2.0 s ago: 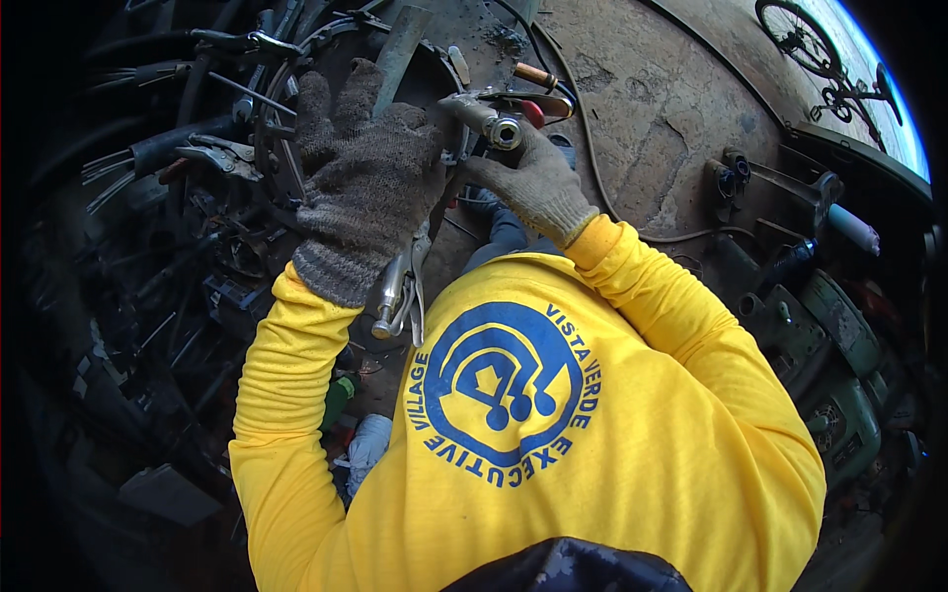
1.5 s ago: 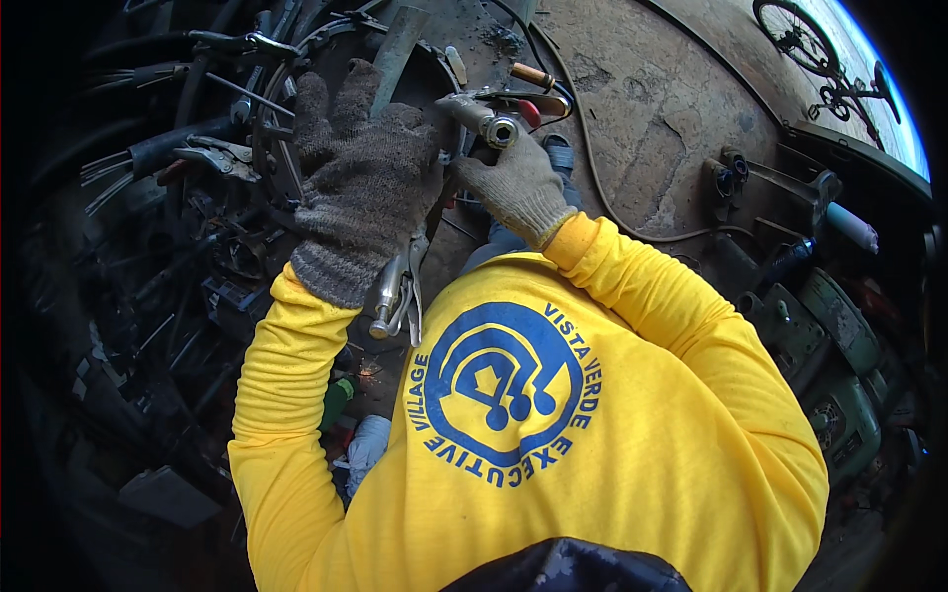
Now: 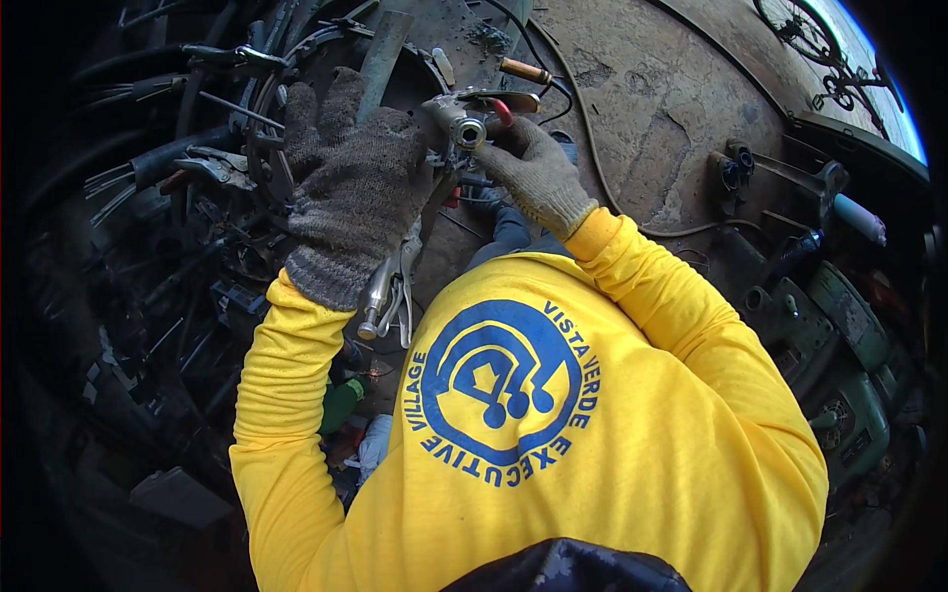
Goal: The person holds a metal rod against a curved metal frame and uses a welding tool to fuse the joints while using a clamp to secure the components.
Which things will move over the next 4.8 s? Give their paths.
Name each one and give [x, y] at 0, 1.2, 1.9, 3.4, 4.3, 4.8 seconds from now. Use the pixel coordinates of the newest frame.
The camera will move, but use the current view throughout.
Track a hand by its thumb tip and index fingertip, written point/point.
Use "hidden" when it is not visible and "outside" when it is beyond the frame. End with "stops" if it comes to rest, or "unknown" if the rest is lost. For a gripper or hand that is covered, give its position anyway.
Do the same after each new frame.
left hand: [427, 159]/[422, 135] [428, 162]/[431, 129] [451, 150]/[449, 112] [440, 149]/[446, 120] [440, 155]/[448, 122] [386, 172]/[418, 137]
right hand: [474, 152]/[480, 135] [463, 145]/[475, 132] outside unknown

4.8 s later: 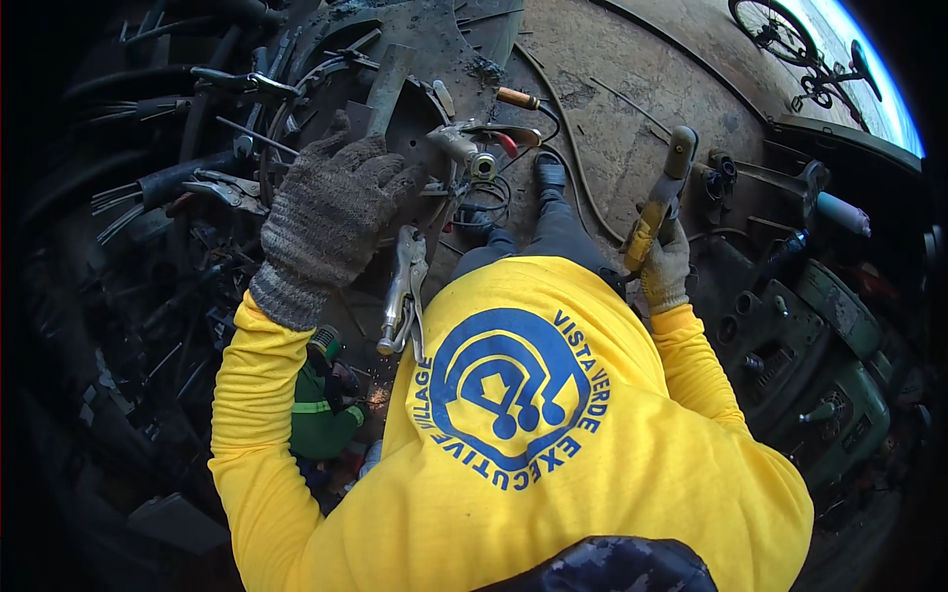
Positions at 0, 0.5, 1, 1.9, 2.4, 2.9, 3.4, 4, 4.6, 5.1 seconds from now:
welding electrode holder: [662, 200] [657, 207] [650, 243] [627, 256] [619, 253] [616, 253] [611, 258] stops
left hand: [386, 203]/[416, 169] [347, 190]/[390, 162] [335, 191]/[388, 161] [343, 204]/[395, 167] [344, 201]/[395, 167] [337, 203]/[394, 166] [348, 200]/[396, 165] [353, 198]/[397, 165] [349, 200]/[397, 165] [345, 201]/[396, 165]
right hand: [641, 224]/[644, 206] [635, 237]/[641, 214] [623, 272]/[630, 250] [604, 281]/[614, 259] [602, 285]/[607, 258] [598, 286]/[603, 259] [589, 287]/[594, 264] stops

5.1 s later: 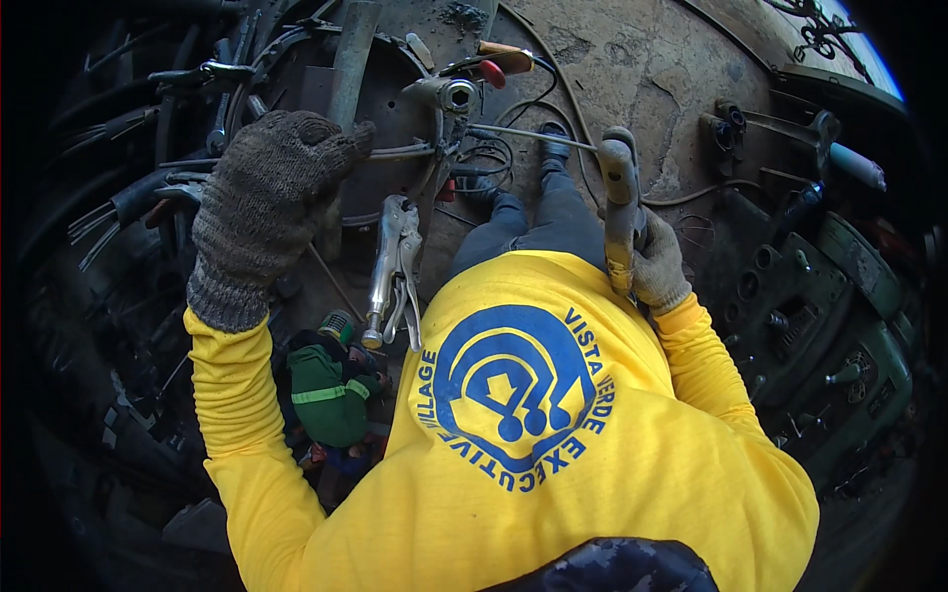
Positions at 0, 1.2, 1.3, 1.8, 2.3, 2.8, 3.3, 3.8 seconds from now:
welding electrode holder: [622, 207] [613, 206] [614, 206] [610, 206] [600, 205] [605, 185] [614, 170] [612, 167]
right hand: [605, 249]/[608, 217] [600, 247]/[606, 217] [600, 247]/[606, 216] [598, 248]/[604, 217] [595, 249]/[603, 208] [610, 237]/[619, 173] [623, 225]/[629, 160] [624, 218]/[628, 156]

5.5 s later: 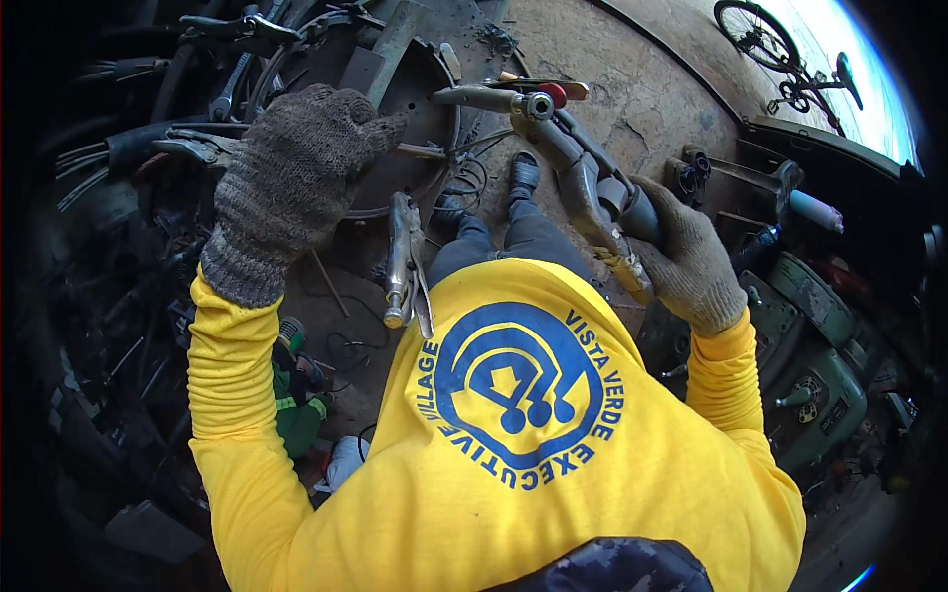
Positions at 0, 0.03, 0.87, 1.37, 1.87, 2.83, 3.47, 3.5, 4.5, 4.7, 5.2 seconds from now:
welding electrode holder: [590, 189] [590, 190] [583, 202] [580, 207] [671, 169] [613, 117] [660, 149] [665, 157] [639, 203] stops
right hand: [618, 240]/[623, 183] [618, 242]/[623, 185] [615, 258]/[622, 186] [611, 261]/[621, 191] [657, 211]/[672, 175] [630, 168]/[653, 123] [650, 200]/[660, 160] [654, 204]/[661, 167] [629, 253]/[639, 206] stops

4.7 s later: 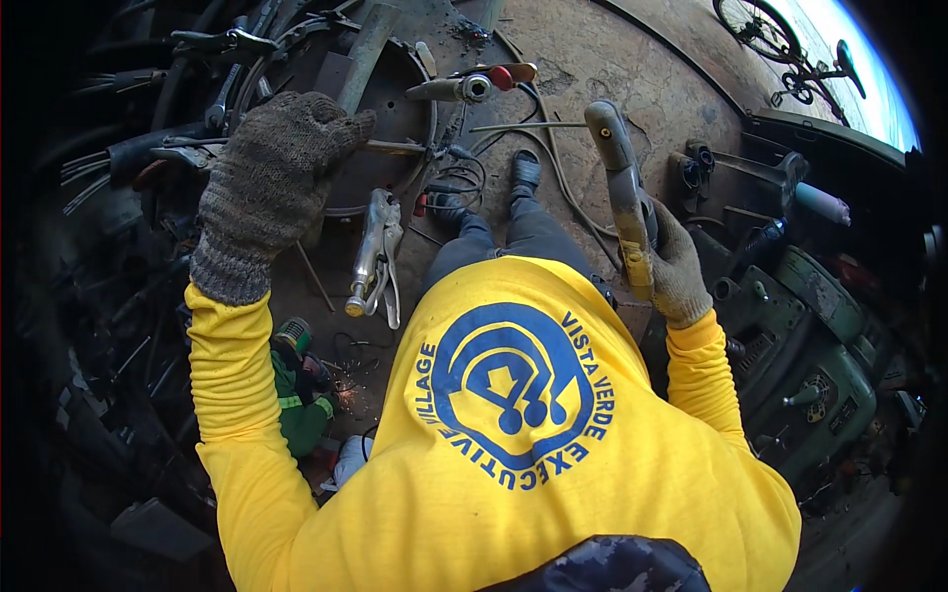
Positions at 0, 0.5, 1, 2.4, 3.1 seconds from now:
welding electrode holder: [627, 192] [620, 192] [615, 193] [598, 187] [595, 183]
right hand: [615, 245]/[627, 195] [612, 249]/[622, 195] [610, 245]/[616, 197] [598, 235]/[604, 190] [595, 233]/[601, 186]

